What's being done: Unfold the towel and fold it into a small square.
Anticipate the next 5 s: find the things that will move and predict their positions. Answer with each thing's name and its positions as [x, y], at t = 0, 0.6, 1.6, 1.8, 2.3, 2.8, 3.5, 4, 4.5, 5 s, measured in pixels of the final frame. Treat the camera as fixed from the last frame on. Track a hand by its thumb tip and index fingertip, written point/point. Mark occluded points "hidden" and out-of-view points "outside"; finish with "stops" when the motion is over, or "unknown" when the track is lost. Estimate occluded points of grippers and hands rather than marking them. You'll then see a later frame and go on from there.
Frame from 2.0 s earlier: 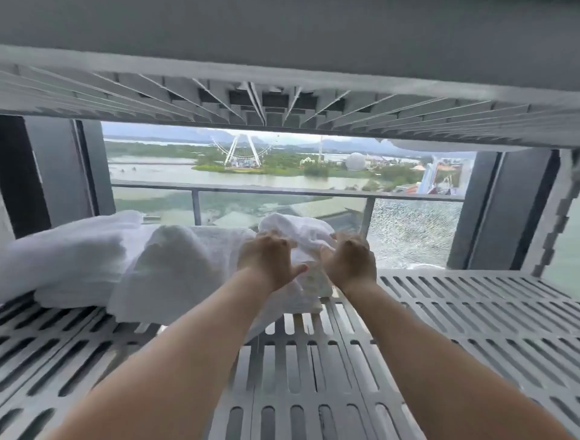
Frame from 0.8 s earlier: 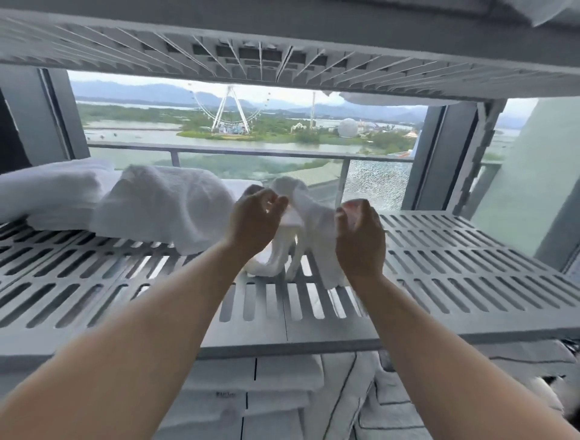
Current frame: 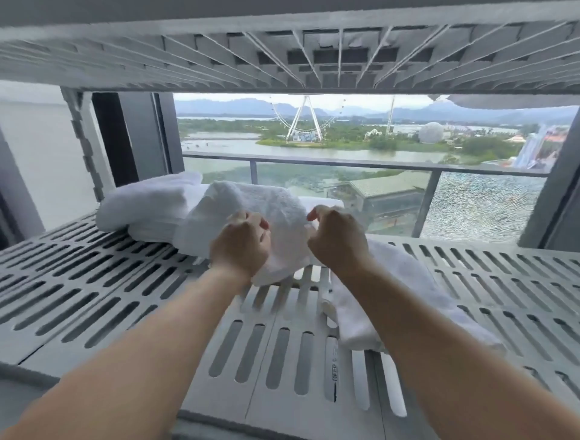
white hand towel: [254, 218] [230, 226] [218, 264] [208, 290] [213, 305] stops
white hand towel: [145, 200] [145, 200] [145, 200] [145, 200] [145, 200] [156, 200] [151, 212] [160, 250] [151, 266] [157, 275]
left hand: [264, 230]/[263, 229] [206, 198]/[200, 179] [200, 207]/[207, 193] [182, 223]/[188, 212] [130, 242]/[141, 237] [108, 207]/[100, 206] [81, 201]/[88, 196] [87, 235]/[88, 239] [35, 247]/[43, 259] [35, 275]/[44, 252]
right hand: [312, 227]/[310, 216] [245, 226]/[260, 223] [267, 243]/[279, 241] [260, 264]/[272, 260] [189, 245]/[203, 234] [135, 217]/[150, 201] [130, 189]/[133, 183] [117, 245]/[137, 245] [113, 256]/[113, 266] [97, 303]/[110, 286]

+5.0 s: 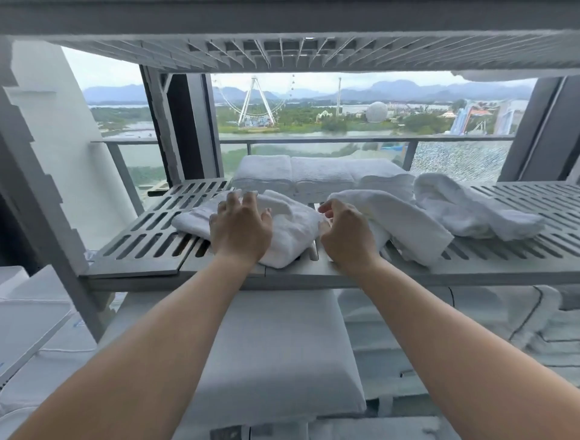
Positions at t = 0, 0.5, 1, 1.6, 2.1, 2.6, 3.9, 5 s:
white hand towel: [471, 210] [471, 210] [451, 221] [405, 218] [439, 209] [457, 208] [453, 216] [470, 223]
white hand towel: [394, 222] [383, 222] [361, 230] stops
left hand: [265, 209]/[250, 197] [381, 214]/[373, 206] [471, 185]/[451, 175] [460, 201]/[438, 193] [485, 189]/[475, 162] [507, 182]/[505, 159] [496, 173]/[486, 171] [563, 219]/[541, 205]
right hand: [324, 219]/[322, 210] [420, 221]/[415, 212] [490, 208]/[507, 200] [500, 207]/[520, 218] [546, 181]/[554, 190] outside [578, 172]/[578, 172] outside

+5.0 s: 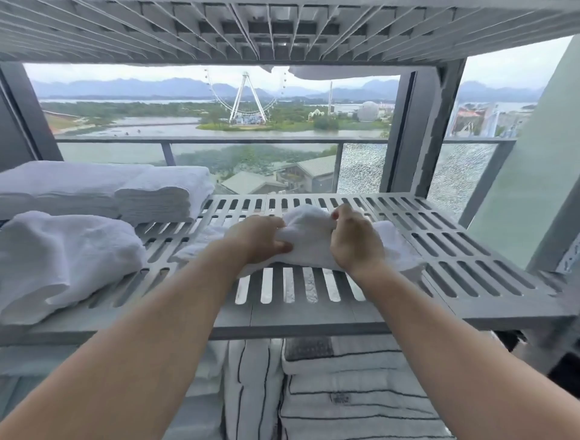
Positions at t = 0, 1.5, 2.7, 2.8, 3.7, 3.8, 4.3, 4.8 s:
white hand towel: [308, 239] [315, 250] [271, 290] [275, 282] [314, 227] [317, 228] [302, 236] [289, 262]
left hand: [290, 248]/[285, 229] [268, 191]/[261, 209] [272, 255]/[272, 241] [267, 259]/[267, 244] [297, 205]/[295, 202] [310, 212]/[300, 210] [284, 259]/[281, 255] [224, 283]/[229, 292]
right hand: [346, 228]/[338, 220] [321, 228]/[324, 232] [280, 219]/[266, 213] [293, 219]/[284, 215] [381, 230]/[399, 196] [384, 228]/[400, 188] [397, 257]/[411, 231] [415, 286]/[442, 243]

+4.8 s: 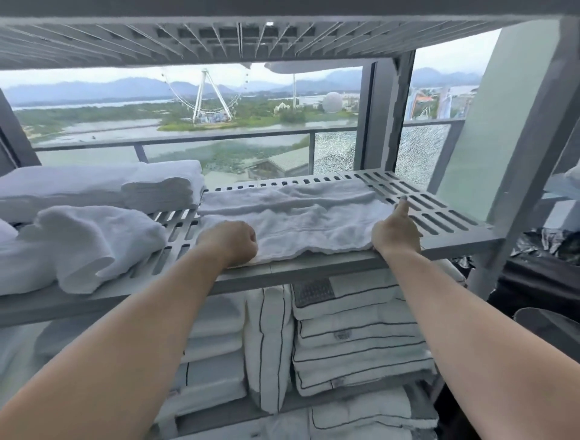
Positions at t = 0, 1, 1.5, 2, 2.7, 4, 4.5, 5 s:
left hand: [244, 245]/[248, 253] [288, 246]/[277, 249] [249, 205]/[250, 204] [241, 182]/[245, 161] [255, 194]/[248, 189] [272, 175]/[266, 183] [271, 176]/[267, 174] [265, 176]/[263, 175]
right hand: [392, 230]/[409, 196] [342, 223]/[351, 238] [336, 196]/[335, 195] [310, 175]/[312, 153] [312, 182]/[311, 180] [303, 176]/[302, 174] [301, 176]/[301, 171] [306, 171]/[305, 170]

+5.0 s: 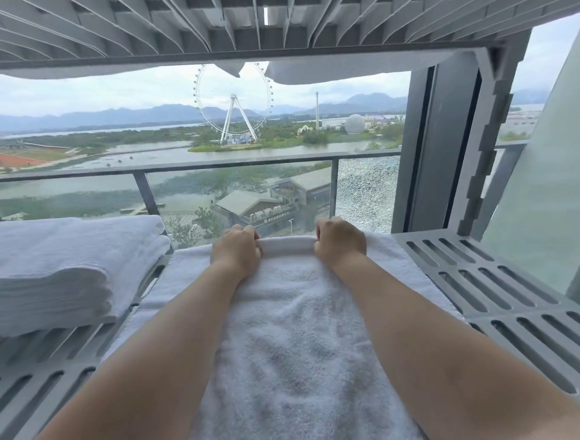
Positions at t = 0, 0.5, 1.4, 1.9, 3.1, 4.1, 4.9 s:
white hand towel: [295, 336] [289, 350] outside [293, 436] outside [310, 423] outside
left hand: [257, 244]/[256, 240] [238, 247]/[239, 247] [208, 348]/[227, 341] [181, 357]/[205, 344] [178, 374]/[207, 365] [264, 357]/[288, 335] outside
right hand: [325, 238]/[323, 236] [315, 238]/[315, 247] [376, 348]/[363, 353] [395, 346]/[385, 343] [383, 355]/[375, 355] [361, 372]/[360, 325] outside

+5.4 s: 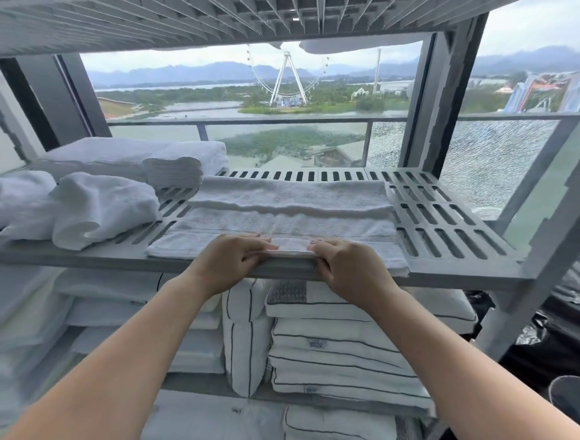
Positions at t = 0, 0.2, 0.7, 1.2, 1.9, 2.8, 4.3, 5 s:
white hand towel: [288, 222] [291, 220] [293, 207] [301, 195] [298, 203] [307, 222] [303, 223] [303, 219]
left hand: [264, 256]/[277, 246] [259, 246]/[263, 244] [256, 192]/[259, 192] [277, 163]/[278, 165] [281, 176]/[278, 176] [261, 193]/[247, 192] [274, 196]/[269, 191] [214, 186]/[219, 185]
right hand: [319, 256]/[313, 252] [336, 240]/[328, 244] [357, 209]/[344, 214] [355, 165]/[345, 169] [347, 170]/[338, 169] [365, 195]/[362, 195] [321, 191]/[322, 192] [234, 203]/[236, 200]

